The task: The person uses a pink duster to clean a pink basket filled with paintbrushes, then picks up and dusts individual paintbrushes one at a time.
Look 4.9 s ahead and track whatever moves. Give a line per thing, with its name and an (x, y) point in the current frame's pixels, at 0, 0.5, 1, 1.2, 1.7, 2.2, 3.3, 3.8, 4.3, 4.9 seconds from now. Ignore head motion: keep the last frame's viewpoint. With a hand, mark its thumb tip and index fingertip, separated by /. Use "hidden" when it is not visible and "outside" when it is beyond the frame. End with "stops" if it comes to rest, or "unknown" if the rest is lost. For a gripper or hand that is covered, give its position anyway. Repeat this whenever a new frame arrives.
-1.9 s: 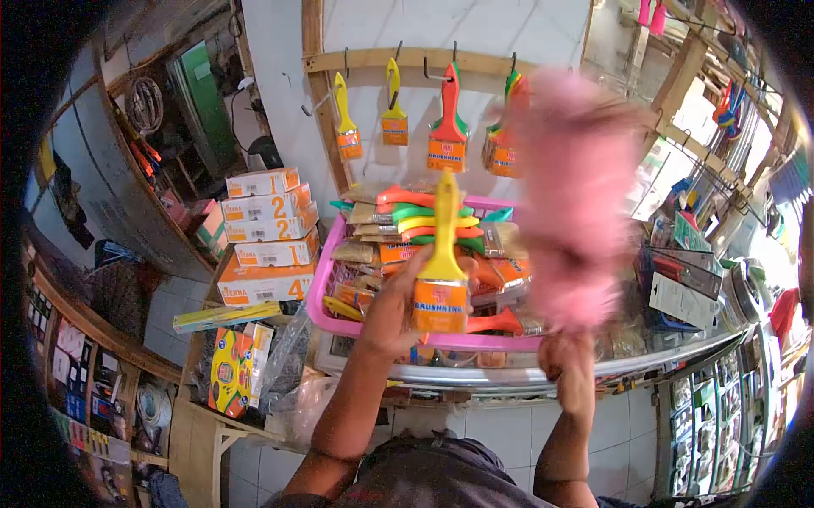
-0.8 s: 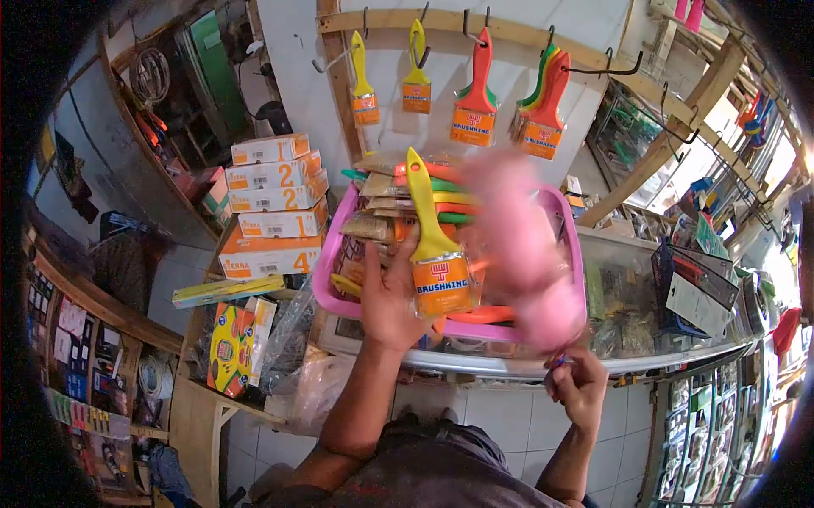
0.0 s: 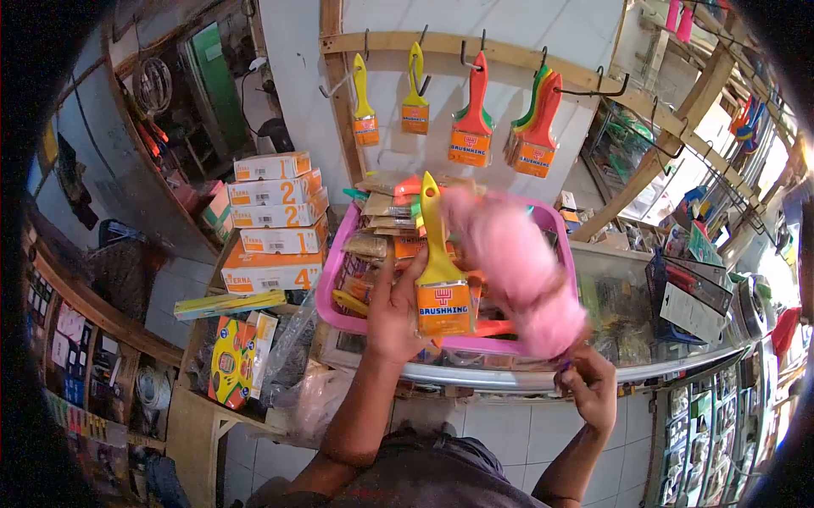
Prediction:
pink feather duster: (519, 273) (473, 310) (484, 321) (466, 427) (462, 374) (503, 296) (496, 439) (485, 422) (479, 405) (473, 403)
wide yellow-handled paintbrush: (440, 264) (437, 212) (457, 235) (457, 275) (455, 273) (460, 296) (563, 307) (514, 291) (481, 277) (455, 260)
left hand: (377, 267)/(429, 245) (422, 292)/(419, 238) (394, 265)/(439, 245) (397, 258)/(463, 256) (391, 258)/(461, 251) (399, 269)/(453, 255) (504, 287)/(566, 279) (442, 280)/(520, 263) (411, 272)/(488, 247) (380, 261)/(451, 234)
right hand: (559, 378)/(560, 360) (554, 387)/(555, 367) (570, 380)/(569, 365) (563, 401)/(561, 384) (568, 382)/(570, 365) (574, 374)/(579, 359) (599, 443)/(603, 428) (594, 415)/(596, 402) (583, 409)/(583, 399) (562, 399)/(562, 385)

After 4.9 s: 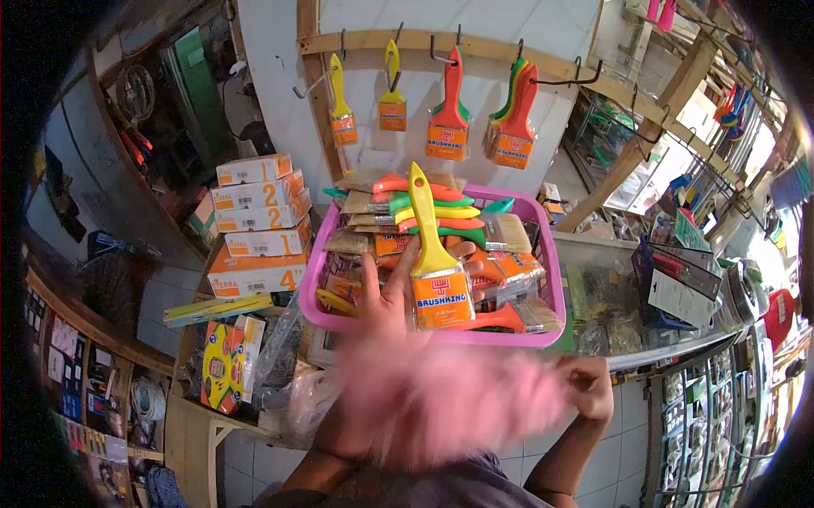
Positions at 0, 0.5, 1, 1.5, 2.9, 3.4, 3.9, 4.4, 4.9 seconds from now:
pink feather duster: (460, 396) (442, 421) (435, 404) (440, 293) (552, 215) (570, 214) (451, 266) (484, 246) (417, 296)
wide yellow-handled paintbrush: (434, 254) (426, 255) (427, 257) (423, 227) (425, 256) (420, 272) (417, 268) (415, 264) (378, 222)
left hand: (360, 257)/(428, 227) (365, 255)/(425, 227) (357, 257)/(421, 222) (363, 274)/(404, 244) (397, 257)/(430, 238) (394, 269)/(435, 245) (384, 269)/(417, 232) (358, 254)/(413, 227) (364, 251)/(404, 222)
right hand: (550, 389)/(549, 375) (549, 395)/(547, 381) (543, 388)/(543, 373) (528, 360)/(532, 340) (573, 329)/(578, 318) (578, 338)/(582, 325) (533, 374)/(539, 356) (518, 368)/(526, 340) (509, 383)/(516, 356)

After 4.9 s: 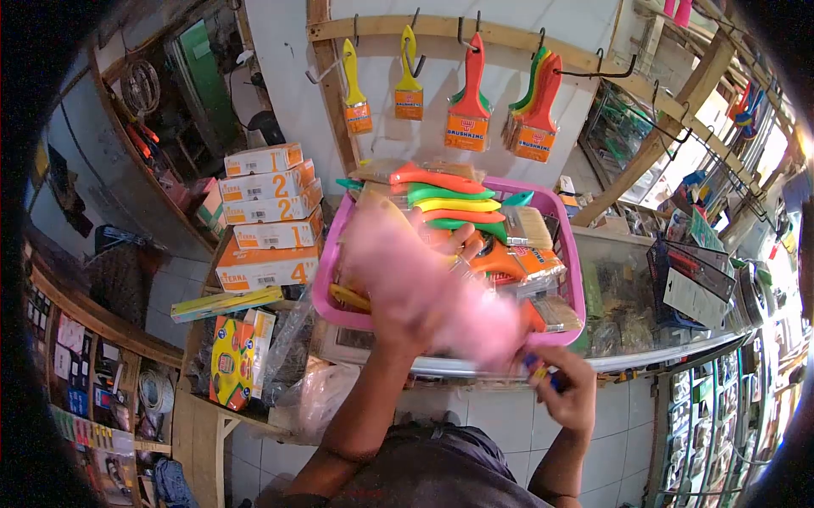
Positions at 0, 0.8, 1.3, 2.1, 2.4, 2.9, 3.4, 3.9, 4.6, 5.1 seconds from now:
pink feather duster: (435, 292) (411, 281) (470, 236) (419, 347) (417, 334) (432, 293) (539, 223) (440, 335) (603, 265) (613, 250)
wide yellow-handled paintbrush: (397, 216) (412, 245) (421, 262) (423, 265) (434, 261) (431, 266) (428, 271) (423, 267) (422, 257) (455, 228)
left hand: (383, 247)/(424, 216) (383, 250)/(422, 210) (404, 252)/(442, 232) (397, 257)/(411, 227) (398, 247)/(427, 216) (417, 259)/(429, 225) (408, 267)/(419, 235) (387, 260)/(426, 231) (423, 261)/(434, 219) (465, 215)/(459, 179)
right hand: (528, 384)/(535, 355) (519, 376)/(526, 347) (526, 360)/(541, 329) (544, 401)/(551, 372) (540, 380)/(547, 359) (534, 384)/(541, 358) (570, 363)/(586, 339) (545, 392)/(553, 363) (615, 343)/(620, 338) (610, 330)/(613, 328)

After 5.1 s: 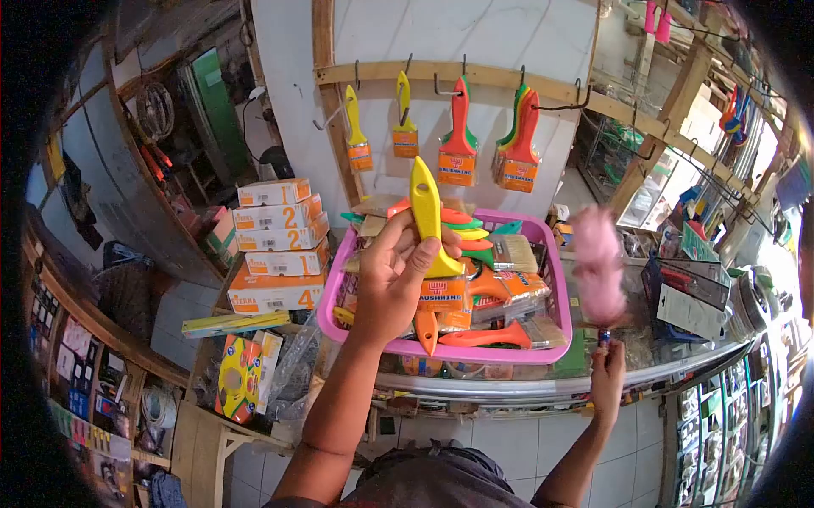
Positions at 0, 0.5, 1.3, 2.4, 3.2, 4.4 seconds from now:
pink feather duster: (599, 271) (575, 308) hidden hidden hidden (604, 292)
wide yellow-handled paintbrush: (435, 251) (449, 243) (445, 160) (468, 148) stops
left hand: (441, 239)/(439, 210) (452, 230)/(450, 198) (441, 184)/(439, 170) (443, 174)/(442, 156) (361, 219)/(371, 214) (476, 323)/(478, 297)
right hand: (600, 347)/(603, 345) (602, 331)/(611, 320) (475, 183)/(468, 184) (484, 166)/(487, 164) (484, 160)/(488, 162) (596, 378)/(600, 375)

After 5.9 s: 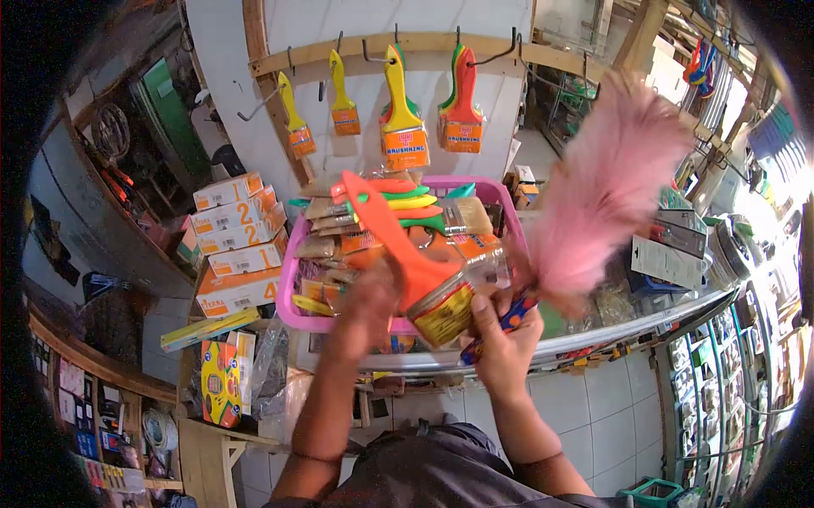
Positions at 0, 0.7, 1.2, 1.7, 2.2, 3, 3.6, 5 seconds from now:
pink feather duster: (595, 203) (424, 241) (357, 333) (537, 221) (511, 222) (462, 305) (556, 163) (469, 171)
wide orange-handled paintbrush: (413, 269) (396, 299) (399, 257) (407, 265) (412, 265) (416, 212) (454, 190) (412, 140)
left hand: (367, 282)/(391, 254) (379, 259)/(409, 239) (379, 256)/(423, 240) (382, 258)/(420, 243) (364, 253)/(417, 240) (368, 244)/(417, 232) (379, 160)/(440, 143) (347, 122)/(429, 100)
right hand: (479, 295)/(498, 312) (462, 358)/(469, 337) (470, 354)/(474, 344) (537, 334)/(534, 332) (559, 331)/(562, 321) (564, 352)/(568, 338) (597, 310)/(596, 304) (542, 317)/(545, 310)

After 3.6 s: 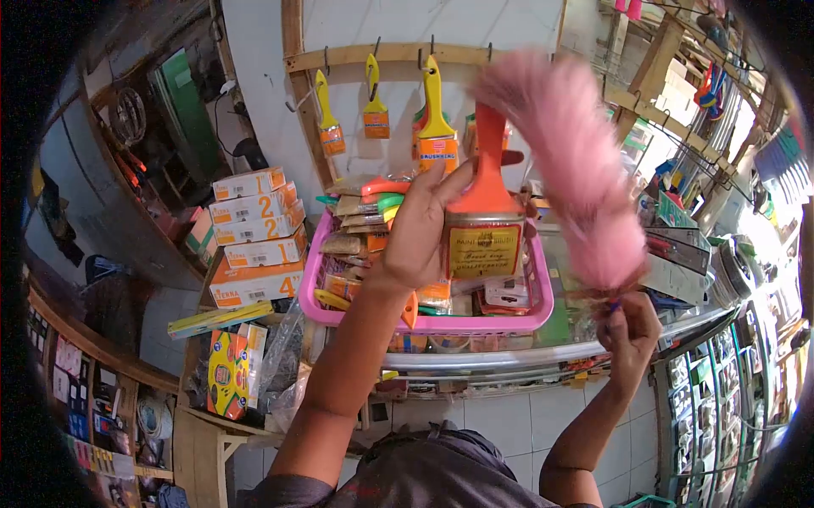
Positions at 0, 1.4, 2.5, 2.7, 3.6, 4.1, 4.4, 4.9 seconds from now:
pink feather duster: (579, 178) (504, 180) (578, 163) (514, 174) (613, 164) (461, 213) (585, 147) (608, 138)
wide orange-handled paintbrush: (486, 197) (458, 144) (508, 152) (503, 96) (496, 172) (510, 119) (513, 135) (538, 130)
left hand: (424, 163)/(479, 153) (407, 123)/(476, 113) (516, 168)/(518, 143) (528, 173)/(526, 142) (480, 134)/(519, 155) (520, 121)/(543, 104) (518, 112)/(522, 84) (540, 127)/(554, 109)
right hand: (611, 312)/(609, 308) (563, 316)/(565, 310) (581, 318)/(597, 291) (585, 315)/(598, 298) (576, 317)/(586, 300) (577, 325)/(586, 310) (579, 317)/(589, 299) (584, 308)/(590, 290)

